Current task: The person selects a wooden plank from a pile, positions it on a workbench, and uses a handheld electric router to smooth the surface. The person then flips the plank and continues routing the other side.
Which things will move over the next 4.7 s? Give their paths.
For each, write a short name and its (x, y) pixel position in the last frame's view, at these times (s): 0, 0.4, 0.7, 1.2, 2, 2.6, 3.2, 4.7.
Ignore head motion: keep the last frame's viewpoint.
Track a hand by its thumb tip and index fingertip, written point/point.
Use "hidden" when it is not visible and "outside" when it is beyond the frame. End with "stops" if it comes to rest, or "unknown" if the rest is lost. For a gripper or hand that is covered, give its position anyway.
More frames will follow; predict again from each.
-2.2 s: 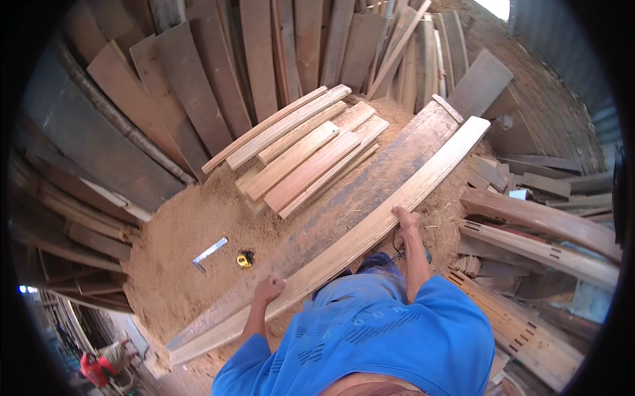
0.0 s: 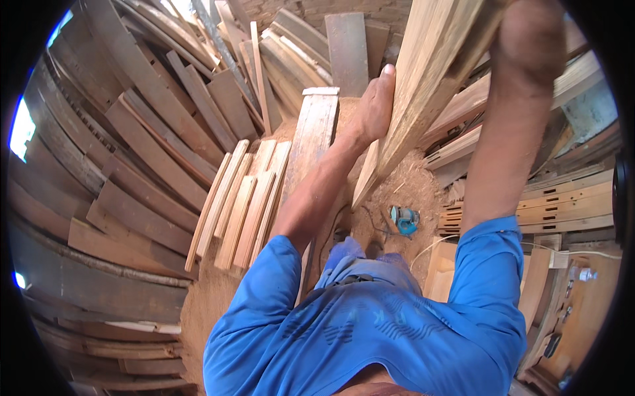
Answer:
long pale grooved plank: (432, 59) outside outside (576, 60) (584, 92) (513, 135) (480, 258) (422, 208)
left hand: (386, 69)/(407, 90) (423, 101)/(407, 62) (432, 116)/(430, 80) (461, 141)/(469, 108) (432, 161)/(446, 136) (397, 191)/(395, 174) (388, 197)/(397, 204) (416, 89)/(450, 77)
right hand: outside outside (471, 13)/(486, 6) (531, 66)/(550, 63) (543, 75)/(573, 91) (548, 76)/(575, 94) (525, 301)/(551, 291) (403, 322)/(406, 312)

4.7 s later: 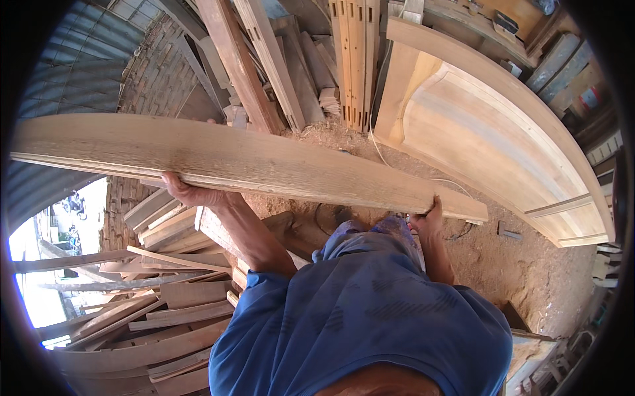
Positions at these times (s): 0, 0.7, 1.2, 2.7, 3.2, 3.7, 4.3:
long pale grooved plank: (298, 168) (306, 61) outside outside outside outside outside
left hand: (165, 173)/(167, 130) (175, 18)/outside outside (425, 64)/(411, 11) (428, 60)/(381, 5) (438, 71)/(391, 15) (422, 79)/(390, 22)
right hand: (437, 196)/(428, 191) (380, 178)/(371, 187) (419, 114)/(443, 85) (411, 97)/(423, 75) (439, 78)/(436, 67) (426, 56)/(437, 29) (439, 62)/(438, 38)

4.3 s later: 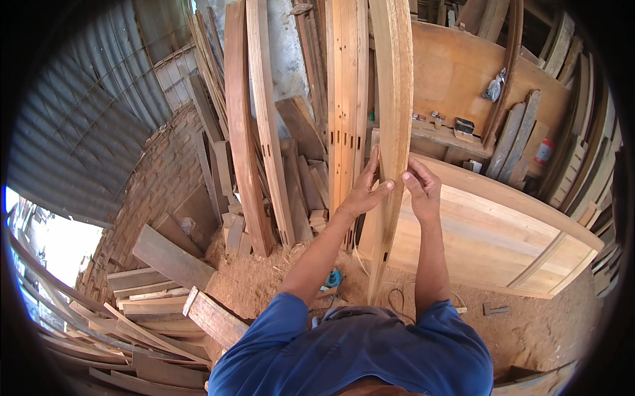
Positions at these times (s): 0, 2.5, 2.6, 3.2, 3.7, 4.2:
long pale grooved plank: (395, 129) (282, 128) (281, 134) (295, 109) (276, 85) (273, 82)
left hand: (396, 187)/(375, 149) (253, 173)/(260, 171) (251, 220)/(255, 223) (309, 315)/(312, 319) (289, 294)/(293, 298) (320, 325)/(321, 326)
right hand: (406, 173)/(405, 156) (289, 72)/(294, 65) (286, 89)/(290, 79) (277, 123)/(310, 93) (264, 120)/(285, 88) (270, 109)/(284, 84)

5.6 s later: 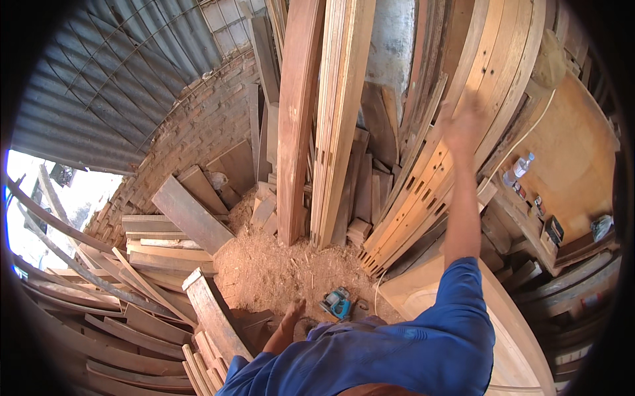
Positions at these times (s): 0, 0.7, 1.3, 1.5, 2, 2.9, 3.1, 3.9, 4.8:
long reddish mortised plank: (451, 109) (451, 109) (466, 75) (463, 71) (414, 68) (322, 85) (306, 86) (232, 151) (138, 367)
left hand: (306, 301)/(306, 301) (378, 214)/(381, 197) (447, 130)/(444, 118) (446, 131)/(443, 121) (388, 162)/(391, 141) (330, 155)/(317, 142) (328, 168)/(316, 156) (299, 220)/(286, 203) outside/(160, 375)
right hand: (443, 104)/(461, 89) (485, 92)/(508, 81) (484, 93)/(510, 82) (485, 93)/(511, 82) (485, 90)/(510, 80) (486, 90)/(510, 82) (485, 89)/(509, 80) (484, 94)/(509, 84) (263, 340)/(263, 317)

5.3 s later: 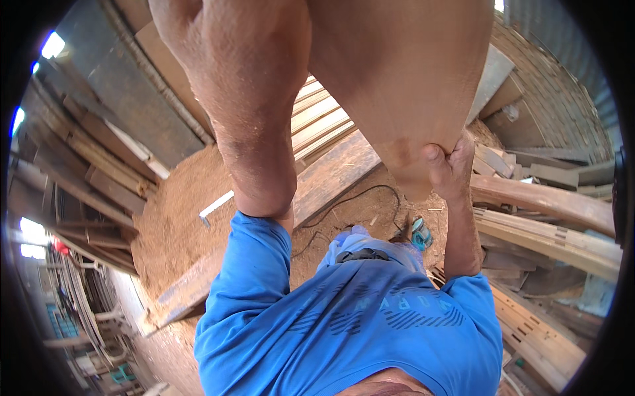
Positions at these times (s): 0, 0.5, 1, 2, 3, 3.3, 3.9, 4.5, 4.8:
long reddish mortised plank: (407, 59) (315, 70) (352, 67) (360, 141) (290, 203) (290, 197) (280, 191) stops
left hand: outside (80, 37)/outside (335, 205)/(345, 212) (319, 218)/(327, 233) (267, 271)/(260, 242) (274, 263)/(269, 234) (300, 218)/(306, 208) (104, 284)/(128, 334) (84, 260)/(89, 310)
right hand: (422, 151)/(426, 129) (330, 160)/(312, 141) (366, 167)/(340, 160) (381, 172)/(360, 173) (320, 218)/(321, 221) (330, 211)/(330, 214) (354, 222)/(359, 227) (366, 232)/(369, 236) (361, 229)/(365, 231)

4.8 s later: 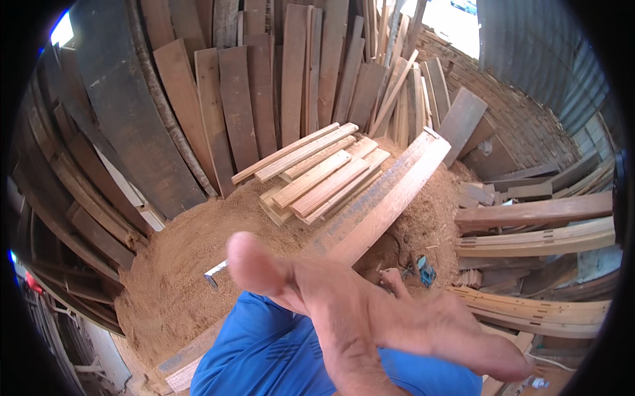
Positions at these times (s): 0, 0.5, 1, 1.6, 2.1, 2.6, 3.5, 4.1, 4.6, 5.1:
teal electric router: (426, 271) (426, 271) (426, 271) (426, 271) (426, 271) (426, 271) (421, 264) (436, 250) (428, 241) (407, 256)
left hand: (276, 389)/outside (320, 392)/outside outside (414, 243)/(415, 250) (362, 245)/(358, 217) (368, 231)/(365, 199) (367, 234)/(367, 201) (394, 269)/(393, 253) (407, 258)/(410, 253) (397, 258)/(403, 254)
right hand: (376, 274)/(378, 276) (380, 276)/(382, 281) (380, 275)/(381, 281) (377, 279)/(379, 283) (395, 296)/(394, 301) (419, 287)/(419, 292) (414, 279)/(417, 283) (428, 258)/(420, 265) (400, 244)/(408, 238) (444, 292)/(456, 274)

